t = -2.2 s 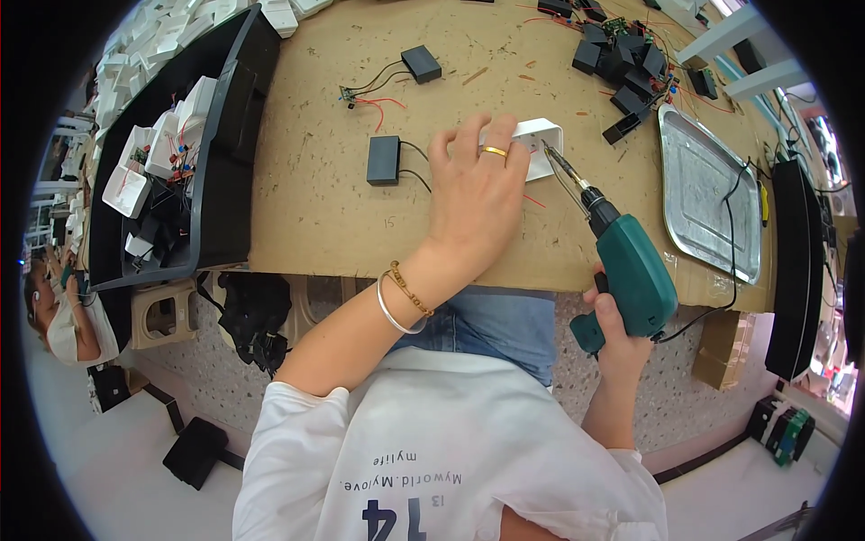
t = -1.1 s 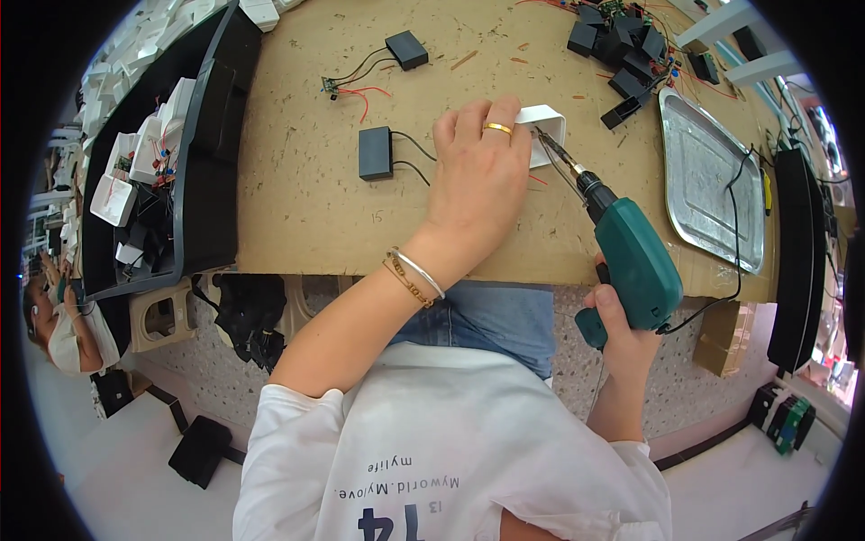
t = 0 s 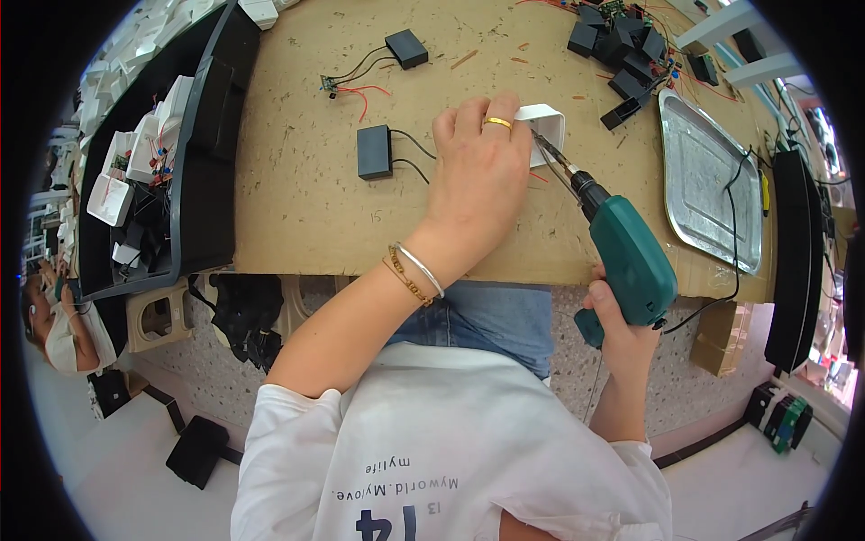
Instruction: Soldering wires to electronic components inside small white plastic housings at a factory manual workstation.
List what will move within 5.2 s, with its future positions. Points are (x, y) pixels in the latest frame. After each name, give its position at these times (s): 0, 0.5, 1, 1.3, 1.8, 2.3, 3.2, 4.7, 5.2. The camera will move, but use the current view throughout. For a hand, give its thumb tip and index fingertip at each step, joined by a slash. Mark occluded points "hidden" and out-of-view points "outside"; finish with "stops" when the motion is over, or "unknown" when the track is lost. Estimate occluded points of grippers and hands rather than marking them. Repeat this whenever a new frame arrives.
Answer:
green soldering gun: (630, 256) (638, 264) (631, 258) (633, 260) (632, 259) (629, 256) (636, 262) (664, 302) (641, 291)
right hand: (593, 289)/(605, 258) (602, 294)/(612, 257) (594, 287)/(605, 271) (598, 291)/(613, 256) (597, 290)/(613, 257) (593, 286)/(601, 273) (599, 293)/(612, 255) (624, 326)/(633, 277) (604, 310)/(613, 294)

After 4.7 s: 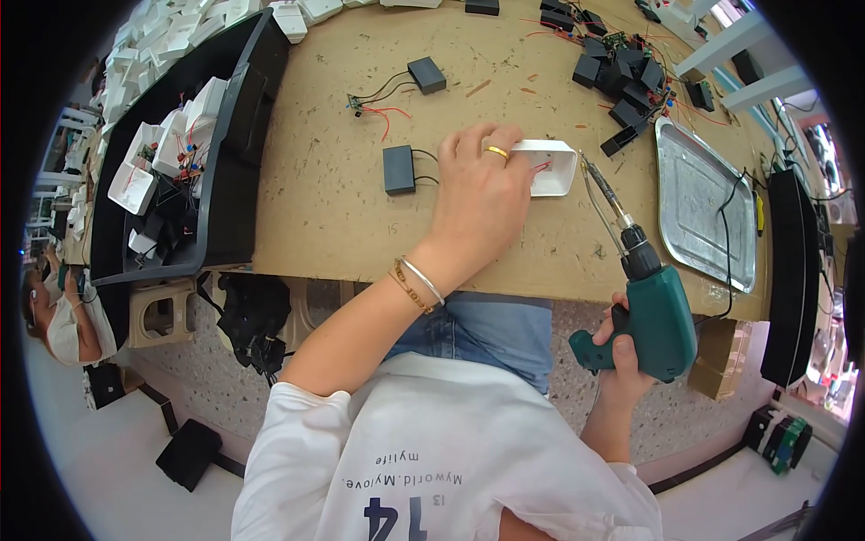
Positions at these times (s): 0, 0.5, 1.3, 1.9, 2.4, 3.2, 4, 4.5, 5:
green soldering gun: (657, 315) (636, 306) (668, 321) (634, 310) (621, 292) stops
left hand: (528, 178)/(518, 168) (533, 175)/(536, 164) (545, 171)/(542, 161) (541, 170)/(538, 159) (539, 168)/(536, 158) unknown
right hand: (620, 337)/(628, 293) (601, 324)/(610, 310) (629, 338)/(646, 294) (595, 329)/(605, 293) (584, 311)/(596, 285) stops

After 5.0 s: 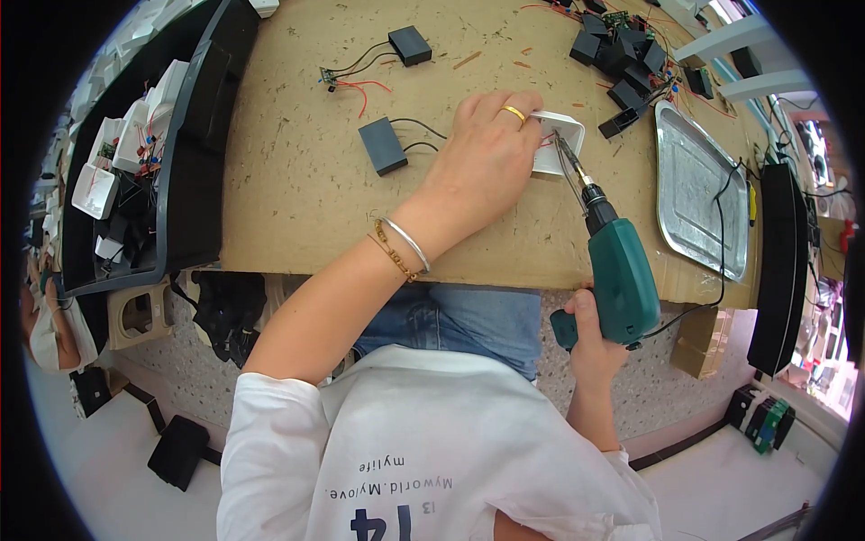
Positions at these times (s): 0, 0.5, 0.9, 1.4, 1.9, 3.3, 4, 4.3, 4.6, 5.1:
green soldering gun: (622, 276) (636, 304) (634, 300) (630, 298) (631, 298) (615, 275) (624, 285) (634, 301) (638, 302) (635, 294)
white plastic housing: (543, 141) (543, 141) (536, 145) (527, 141) (523, 142) (535, 144) (538, 144) (535, 142) (537, 142) (513, 129)
left hand: (534, 146)/(531, 136) (530, 147)/(530, 133) (533, 171)/(533, 119) (527, 179)/(529, 136) (513, 181)/(497, 159) (525, 149)/(515, 146) (524, 150)/(516, 147) (523, 151)/(516, 148) (524, 154)/(516, 147) (480, 161)/(476, 94)
right hand: (580, 297)/(591, 273) (596, 317)/(604, 279) (596, 313)/(605, 277) (593, 312)/(601, 277) (592, 312)/(601, 277) (577, 297)/(591, 277) (585, 299)/(596, 276) (592, 313)/(603, 280) (598, 314)/(609, 280) (597, 307)/(604, 279)

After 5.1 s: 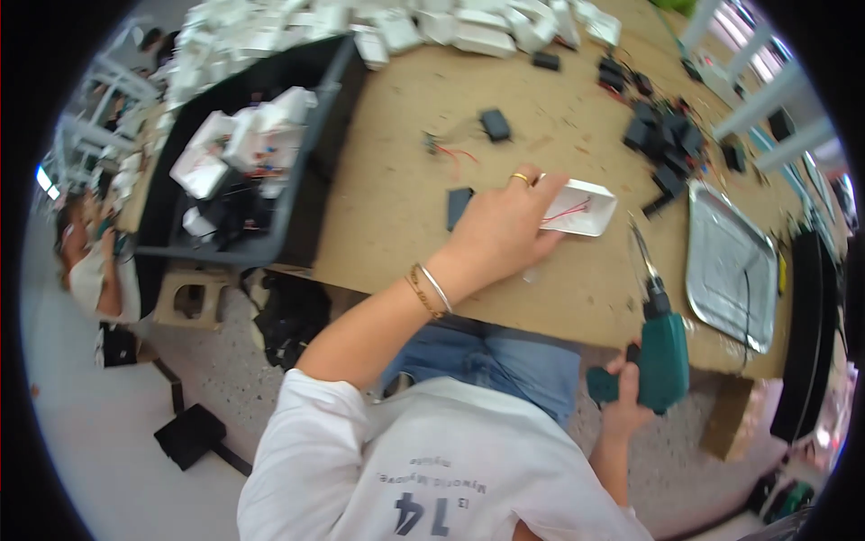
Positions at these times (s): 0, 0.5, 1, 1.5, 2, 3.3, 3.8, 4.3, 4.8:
green soldering gun: (662, 356) (669, 334) (654, 310) (668, 315) (671, 313) (675, 281) (700, 310) (687, 344) (693, 328)
white plastic housing: (574, 207) (223, 124) (195, 171) stops
white plastic housing: hidden (398, 30) (435, 35) (542, 172) (556, 217) (554, 172) stops
left hand: (546, 231)/(548, 176) (231, 98)/(196, 95) (456, 37)/(440, 38) (492, 189)/(491, 193) (545, 235)/(549, 186) (563, 320)/(566, 313) (561, 328)/(574, 312) (558, 343)/(563, 336) (543, 324)/(553, 316)
right hand: (628, 365)/(637, 342) (639, 346)/(647, 319) (637, 333)/(631, 305) (644, 337)/(634, 303) (645, 334)/(640, 301) (598, 296)/(632, 246) (616, 314)/(654, 266) (598, 330)/(649, 298) (589, 311)/(642, 277)

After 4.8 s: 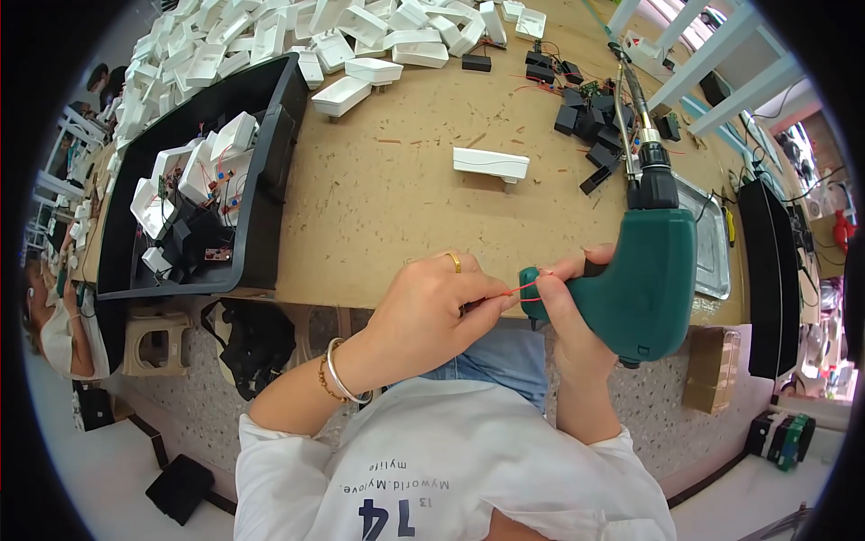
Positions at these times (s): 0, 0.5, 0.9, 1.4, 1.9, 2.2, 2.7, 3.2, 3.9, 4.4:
green soldering gun: (645, 281) (687, 266) (665, 310) (611, 341) (588, 333) (595, 348) (597, 358) (611, 363) (592, 348) (591, 347)
white plastic housing: (491, 165) (491, 165) (502, 210) (506, 216) (512, 217) (507, 220) (516, 222) (513, 217) (516, 209) (512, 220)
black battery module with wires: hidden (364, 230) (390, 220) (396, 225) stops
left hand: (500, 305)/(509, 296) (456, 136)/(451, 139) (496, 219)/(486, 216) (496, 229)/(485, 230) (503, 230)/(489, 228) (504, 230)/(496, 225) (509, 233)/(504, 229) (497, 224)/(501, 218) (503, 221)/(500, 217) (506, 225)/(503, 218)
right hand: (541, 284)/(586, 244) (605, 253)/(643, 221) (593, 310)/(623, 276) (581, 363)/(580, 324) (555, 356)/(563, 327) (556, 366)/(566, 330) (558, 375)/(569, 337) (575, 376)/(579, 337) (555, 365)/(573, 330) (552, 360)/(571, 328)

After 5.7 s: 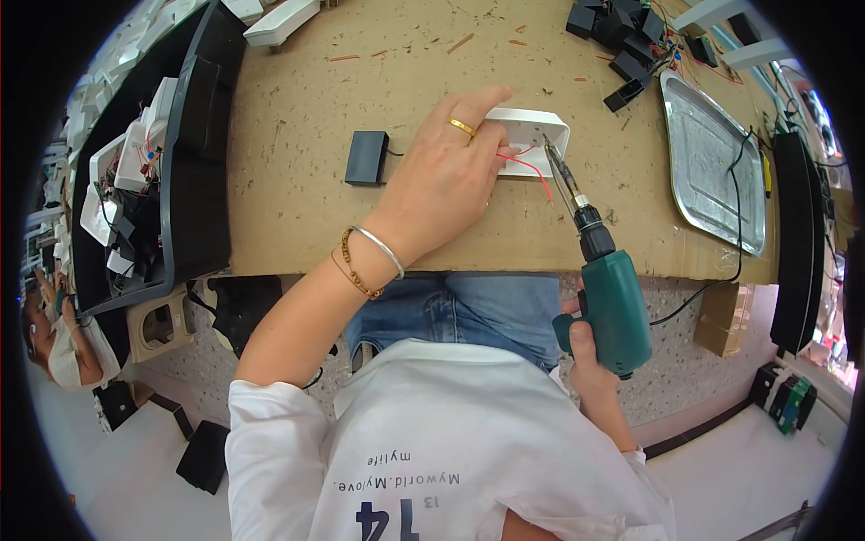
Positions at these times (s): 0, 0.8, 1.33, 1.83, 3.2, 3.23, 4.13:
green soldering gun: (615, 306) (618, 296) (623, 296) (624, 297) (625, 293) (627, 293) (617, 284)
right hand: (567, 322)/(595, 277) (574, 315)/(592, 289) (580, 321)/(600, 281) (581, 322)/(599, 280) (579, 317)/(599, 274) (580, 316)/(599, 273) (575, 305)/(591, 281)

